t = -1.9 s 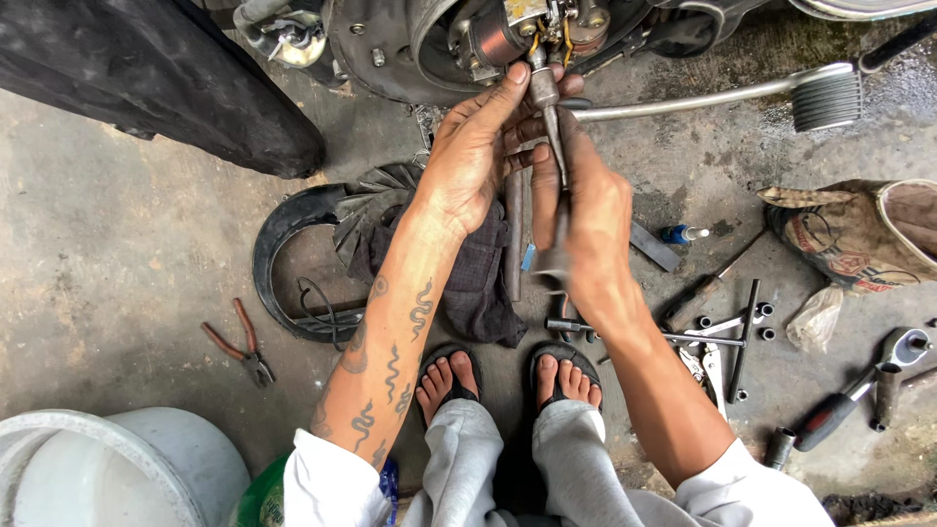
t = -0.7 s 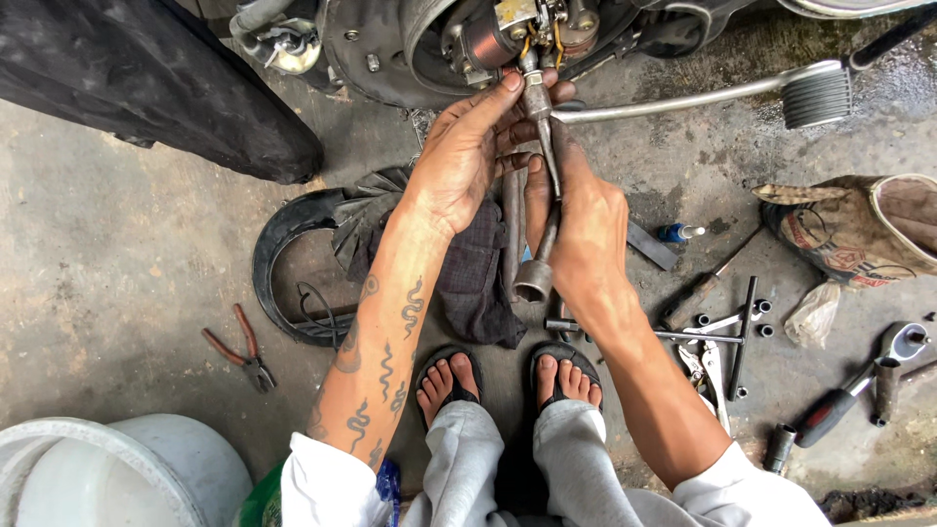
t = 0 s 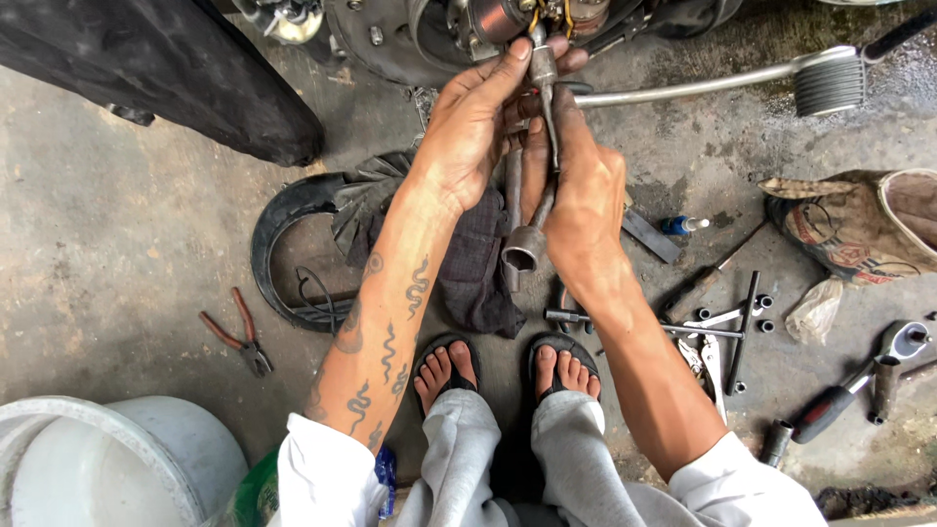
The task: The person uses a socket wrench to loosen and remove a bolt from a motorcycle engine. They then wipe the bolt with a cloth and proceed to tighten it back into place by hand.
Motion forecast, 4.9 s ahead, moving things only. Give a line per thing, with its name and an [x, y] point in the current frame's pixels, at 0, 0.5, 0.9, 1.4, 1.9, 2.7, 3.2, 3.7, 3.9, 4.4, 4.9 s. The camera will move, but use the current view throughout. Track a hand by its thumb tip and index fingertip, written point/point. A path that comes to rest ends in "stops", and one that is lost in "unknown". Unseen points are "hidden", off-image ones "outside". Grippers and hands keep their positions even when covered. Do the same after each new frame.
Y-shaped socket wrench: [553, 173] [571, 175] [574, 173] [567, 182] [564, 172] [579, 171] [580, 183] [606, 205] [616, 218] [626, 249] [606, 249]
left hand: [525, 49]/[567, 47] [534, 54]/[572, 53] [531, 57]/[568, 68] [529, 44]/[568, 48] [527, 46]/[566, 48] [529, 48]/[542, 85] [532, 49]/[570, 51] [544, 51]/[572, 62] [548, 56]/[562, 70] [549, 40]/[571, 60] [541, 49]/[572, 58]
right hand: [542, 130]/[547, 83] [548, 124]/[526, 111] [551, 124]/[530, 104] [549, 143]/[543, 127] [548, 131]/[559, 88] [553, 116]/[538, 122] [570, 125]/[526, 104] [585, 157]/[563, 134] [598, 172]/[579, 155] [607, 213]/[592, 197] [593, 229]/[581, 223]

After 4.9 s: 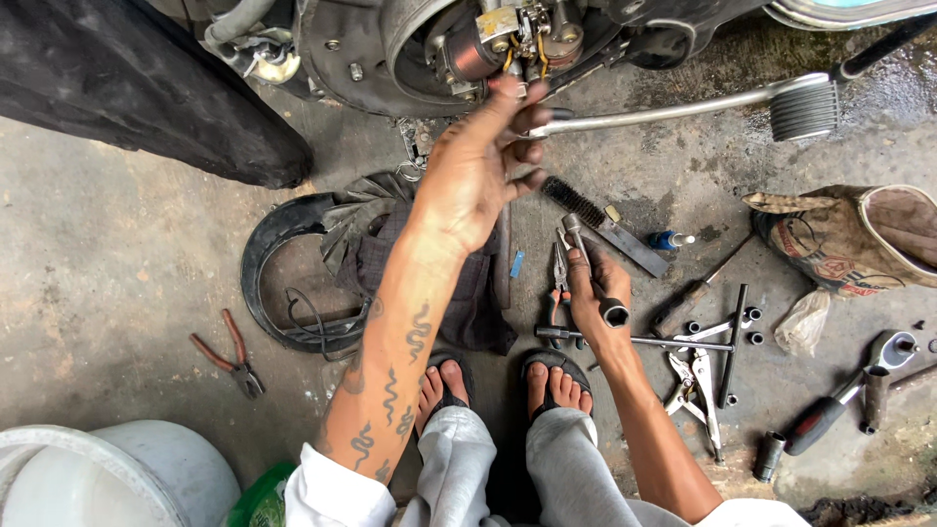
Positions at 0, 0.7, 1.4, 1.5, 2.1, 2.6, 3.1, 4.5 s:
Y-shaped socket wrench: [590, 271] [567, 283] [573, 288] [574, 286] [574, 287] [574, 286] [584, 288] [569, 280]
left hand: [511, 88]/[546, 92] [501, 99]/[542, 102] [494, 94]/[559, 96] [494, 92]/[552, 89] [497, 96]/[538, 95] [493, 100]/[548, 89] [511, 95]/[523, 104] [492, 95]/[539, 96]
right hand: [576, 251]/[565, 244] [568, 279]/[582, 281] [568, 279]/[583, 281] [571, 276]/[583, 277] [568, 275]/[581, 277] [562, 281]/[581, 277] [586, 275]/[596, 273] [552, 211]/[547, 183]

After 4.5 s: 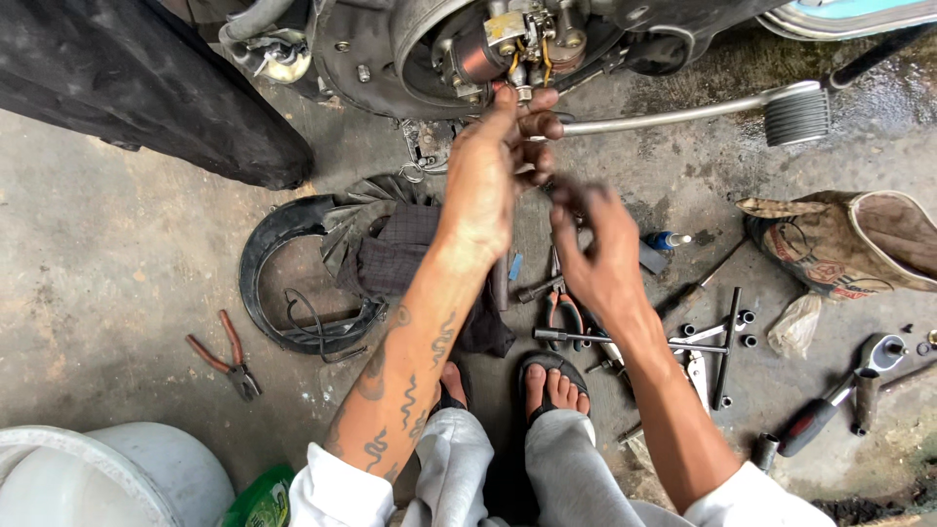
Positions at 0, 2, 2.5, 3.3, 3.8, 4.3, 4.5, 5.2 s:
dark checked cloth: [413, 256] [413, 256] [413, 256] [413, 256] [413, 256] [517, 265] [534, 306] [476, 397]
brass-toned flanged nut: [523, 94] hidden hidden hidden [532, 263] stops
left hand: [506, 98]/[552, 100] [500, 125]/[513, 124] [491, 135]/[502, 102] [537, 271]/[537, 264] [662, 339]/[666, 333] [500, 273]/[466, 228] [496, 283]/[480, 282] [469, 384]/[453, 391]
right hand: [561, 213]/[556, 186] [529, 108]/[543, 126] [517, 90]/[527, 121] [542, 273]/[542, 262] [689, 334]/[691, 322] [577, 329]/[581, 310] [540, 350]/[556, 324] [504, 424]/[501, 390]

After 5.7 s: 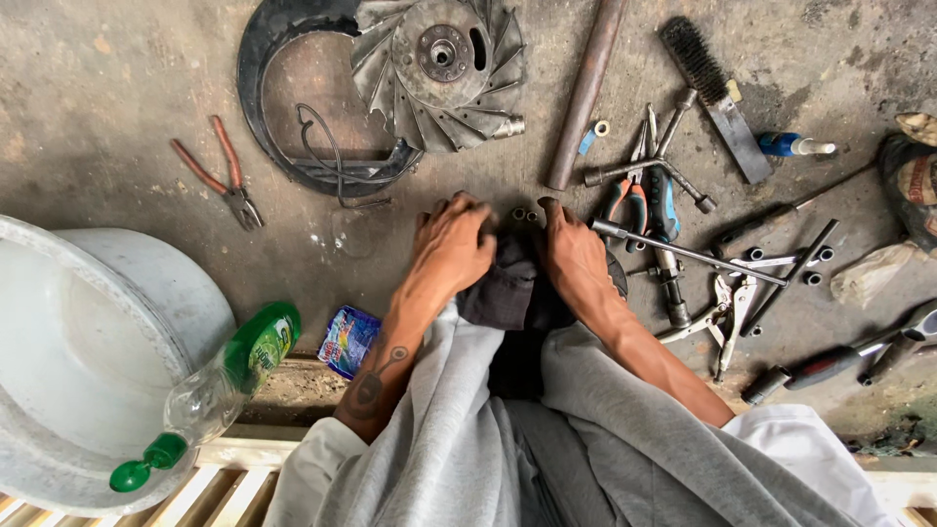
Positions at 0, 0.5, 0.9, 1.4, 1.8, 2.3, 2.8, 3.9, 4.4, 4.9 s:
dark checked cloth: [505, 285] [528, 284] stops
silver hex nut: [533, 217] [543, 199] [579, 196] [589, 184] [686, 96] outside [849, 49] [855, 136] [833, 16] outside
left hand: [490, 238]/[488, 219] [541, 194]/[546, 184] [574, 194]/[572, 164] [576, 183]/[586, 175] [683, 88]/[691, 99] outside [916, 37]/outside [924, 161]/outside [837, 29]/outside outside
right hand: [544, 236]/[546, 215] [542, 210]/[552, 189] [576, 211]/[593, 177] [592, 198]/[615, 165] [690, 98]/[731, 60] outside [886, 78]/[847, 15] outside/[819, 127] [862, 35]/[847, 5] outside

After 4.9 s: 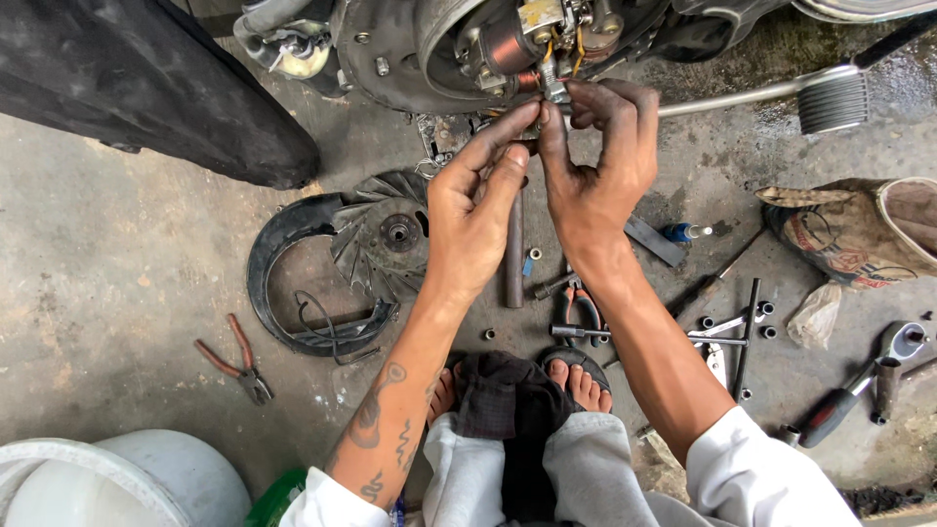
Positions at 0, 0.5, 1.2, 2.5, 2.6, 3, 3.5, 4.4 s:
left hand: [522, 151]/[532, 111] [517, 139]/[528, 99] [516, 141]/[526, 95] [500, 149]/[512, 117] [498, 146]/[513, 118] [499, 152]/[514, 128] [500, 155]/[518, 132] [505, 147]/[523, 126]
right hand: [554, 105]/[573, 90] [544, 100]/[565, 98] [546, 97]/[559, 88] [539, 96]/[553, 113] [538, 96]/[558, 110] [539, 97]/[555, 121] [541, 89]/[548, 121] [551, 83]/[526, 97]

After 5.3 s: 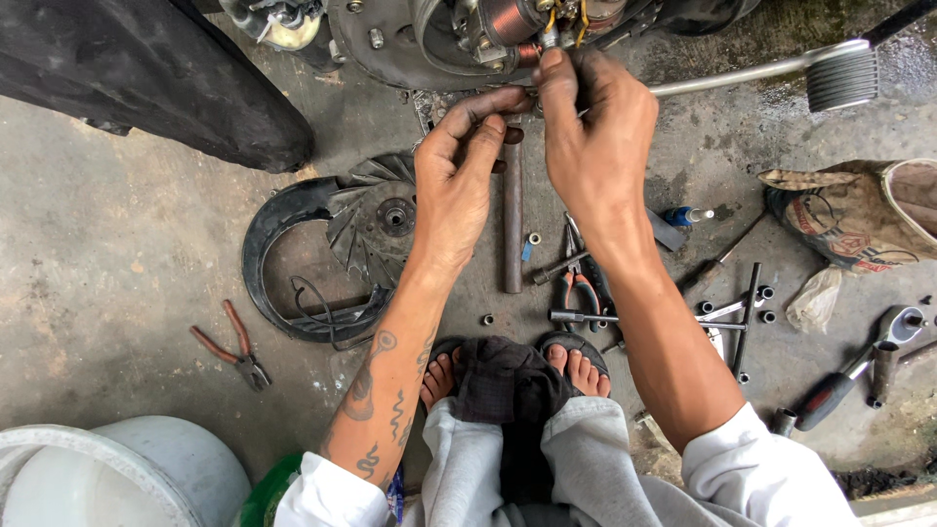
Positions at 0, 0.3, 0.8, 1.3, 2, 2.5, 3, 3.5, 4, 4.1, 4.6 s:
Y-shaped socket wrench: [583, 255] [583, 255] [583, 255] [583, 255] [583, 255] [583, 255] [583, 255] [583, 255] [583, 255] [583, 255] [605, 245]
silver hex nut: [549, 54] [550, 60] [546, 62] [547, 54] [548, 60] [555, 60] [516, 97] [536, 133] hidden hidden hidden
left hand: [497, 117]/[519, 96] [493, 115]/[511, 96] [492, 118]/[510, 99] [485, 114]/[501, 92] [489, 111]/[505, 91] [484, 108]/[500, 84] [507, 112]/[510, 84] [517, 120]/[534, 122] [527, 201]/[520, 174] [544, 244]/[543, 235] [526, 233]/[529, 228]
right hand: [555, 53]/[542, 93] [568, 48]/[543, 80] [559, 48]/[537, 81] [556, 52]/[542, 87] [566, 48]/[524, 73] [538, 70]/[537, 98] [549, 83]/[534, 93] [547, 131]/[555, 131] [596, 178]/[588, 178] [584, 221]/[584, 212] [561, 241]/[571, 222]

